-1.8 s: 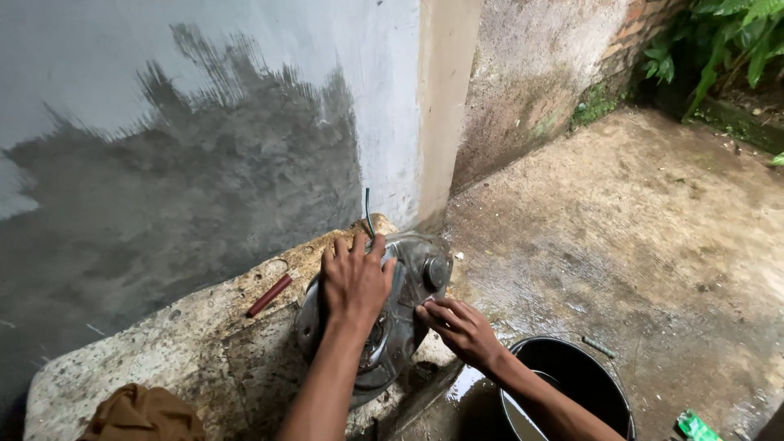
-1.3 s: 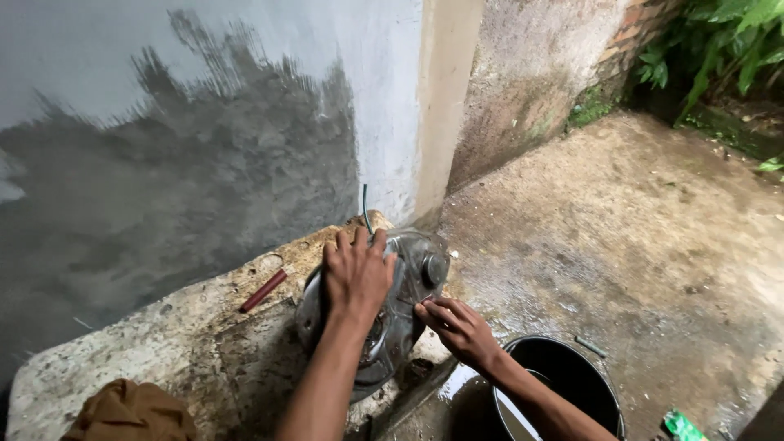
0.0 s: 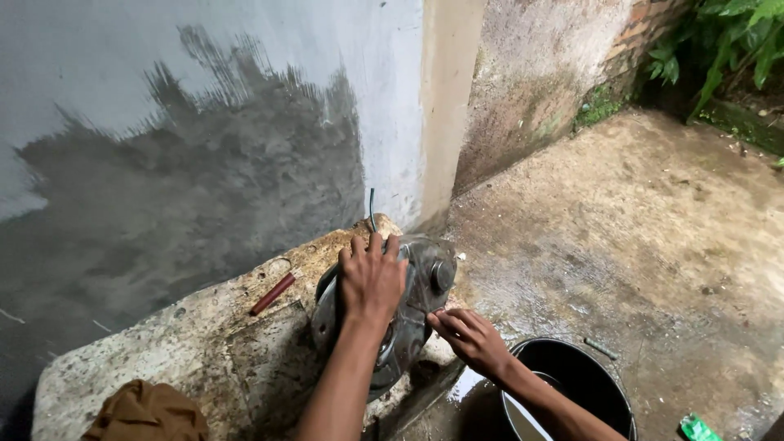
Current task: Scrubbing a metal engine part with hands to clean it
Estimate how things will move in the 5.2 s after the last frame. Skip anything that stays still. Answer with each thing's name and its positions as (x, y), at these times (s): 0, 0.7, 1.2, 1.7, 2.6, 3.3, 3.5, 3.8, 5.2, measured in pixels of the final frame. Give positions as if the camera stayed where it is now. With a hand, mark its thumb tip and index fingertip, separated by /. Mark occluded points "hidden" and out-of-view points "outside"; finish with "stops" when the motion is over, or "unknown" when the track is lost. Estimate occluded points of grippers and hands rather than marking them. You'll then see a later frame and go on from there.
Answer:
left hand: (404, 260)/(387, 237) (401, 261)/(384, 239) (403, 264)/(391, 239) (400, 266)/(384, 240) (401, 279)/(389, 256) (400, 283)/(389, 263) (395, 287)/(386, 267) (394, 288)/(386, 270) (369, 298)/(361, 278)
right hand: (441, 334)/(428, 314) (436, 332)/(422, 315) (436, 340)/(423, 317) (438, 337)/(425, 322) (423, 354)/(418, 332) (423, 349)/(417, 331) (418, 352)/(412, 335) (416, 354)/(412, 335) (530, 360)/(524, 360)

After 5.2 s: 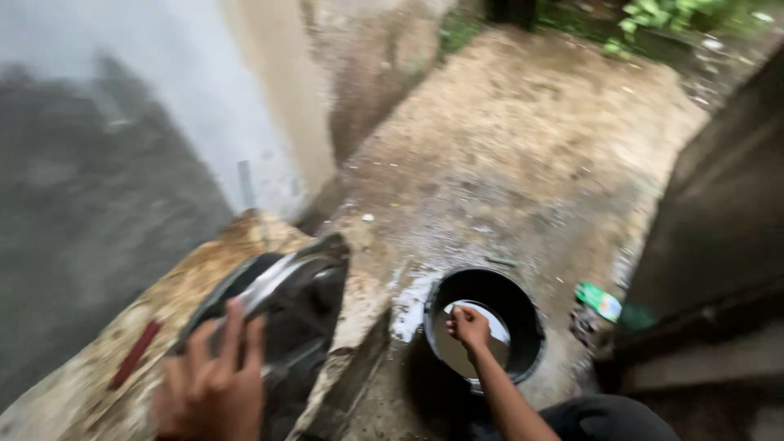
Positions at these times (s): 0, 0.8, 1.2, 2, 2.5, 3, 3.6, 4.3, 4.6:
dark metal fuel tank with hose: (270, 341) (247, 344) (249, 356) (259, 338) (259, 334) (257, 334) (259, 333) (270, 332) (275, 334)
left hand: (251, 320)/(231, 304) (197, 321)/(166, 303) (241, 284)/(218, 277) (259, 299)/(223, 269) (261, 299)/(222, 268) (258, 303)/(222, 270) (255, 307)/(224, 275) (269, 308)/(239, 280) (280, 308)/(252, 278)
right hand: (455, 310)/(451, 312) (438, 299)/(434, 302) (253, 287)/(248, 286) (346, 316)/(347, 306) (323, 342)/(301, 328) (321, 354)/(298, 330) (316, 352)/(301, 335) (325, 332)/(324, 333) (331, 331)/(328, 331)

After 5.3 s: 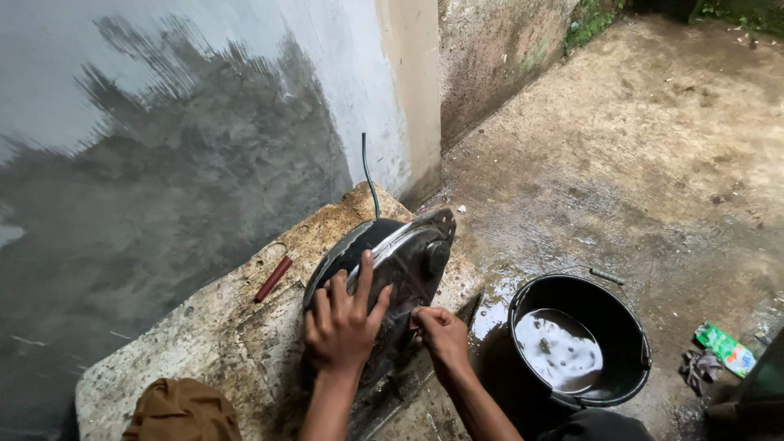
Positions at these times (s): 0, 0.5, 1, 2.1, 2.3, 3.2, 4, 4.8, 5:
right hand: (418, 312)/(417, 317) (415, 312)/(415, 317) (410, 315)/(413, 321) (429, 320)/(432, 308) (413, 322)/(418, 311) (419, 323)/(412, 313) (413, 329)/(405, 314) (405, 327)/(394, 314) (401, 325)/(397, 310)

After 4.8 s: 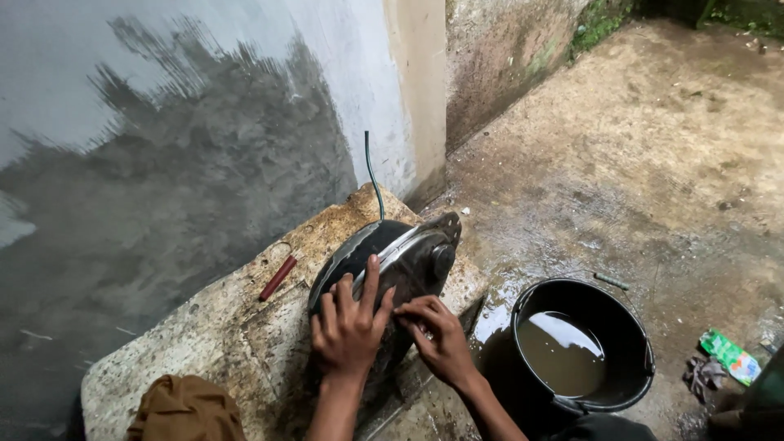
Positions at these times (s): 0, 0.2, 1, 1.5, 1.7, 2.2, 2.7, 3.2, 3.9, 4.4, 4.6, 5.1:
left hand: (387, 285)/(373, 258) (388, 284)/(373, 258) (378, 286)/(364, 258) (374, 286)/(362, 259) (376, 284)/(364, 257) (377, 285)/(365, 256) (378, 275)/(344, 234) (379, 270)/(340, 241) (379, 267)/(342, 241) stops
right hand: (409, 329)/(398, 316) (405, 327)/(401, 312) (400, 330)/(395, 317) (401, 334)/(393, 319) (399, 332)/(392, 316) (394, 326)/(389, 313) (387, 319)/(384, 307) (385, 312)/(382, 299) (385, 310)/(381, 296) stops

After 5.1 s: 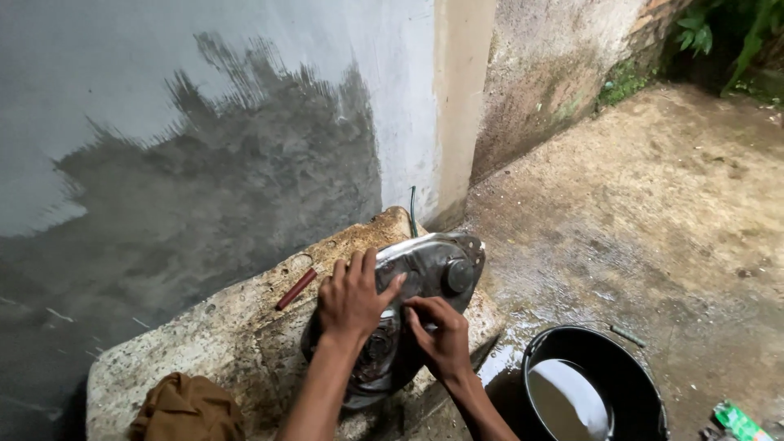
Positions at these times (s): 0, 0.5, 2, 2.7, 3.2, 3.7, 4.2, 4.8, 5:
right hand: (410, 319)/(406, 305) (410, 327)/(403, 309) (409, 332)/(402, 318) (410, 334)/(402, 318) (409, 331)/(403, 314) (408, 329)/(403, 310) (411, 339)/(403, 320) stops

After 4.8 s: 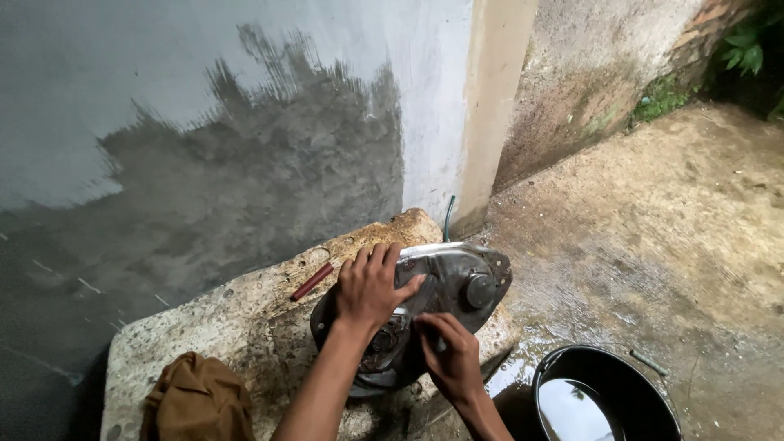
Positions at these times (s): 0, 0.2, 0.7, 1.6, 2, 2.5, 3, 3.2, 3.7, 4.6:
right hand: (423, 340)/(416, 321) (424, 339)/(419, 320) (421, 334)/(417, 314) (452, 344)/(457, 335) (437, 348)/(435, 330) (435, 342)/(430, 327) (428, 351)/(426, 329) (428, 348)/(424, 328) (428, 344)/(425, 328) (427, 339)/(425, 327)

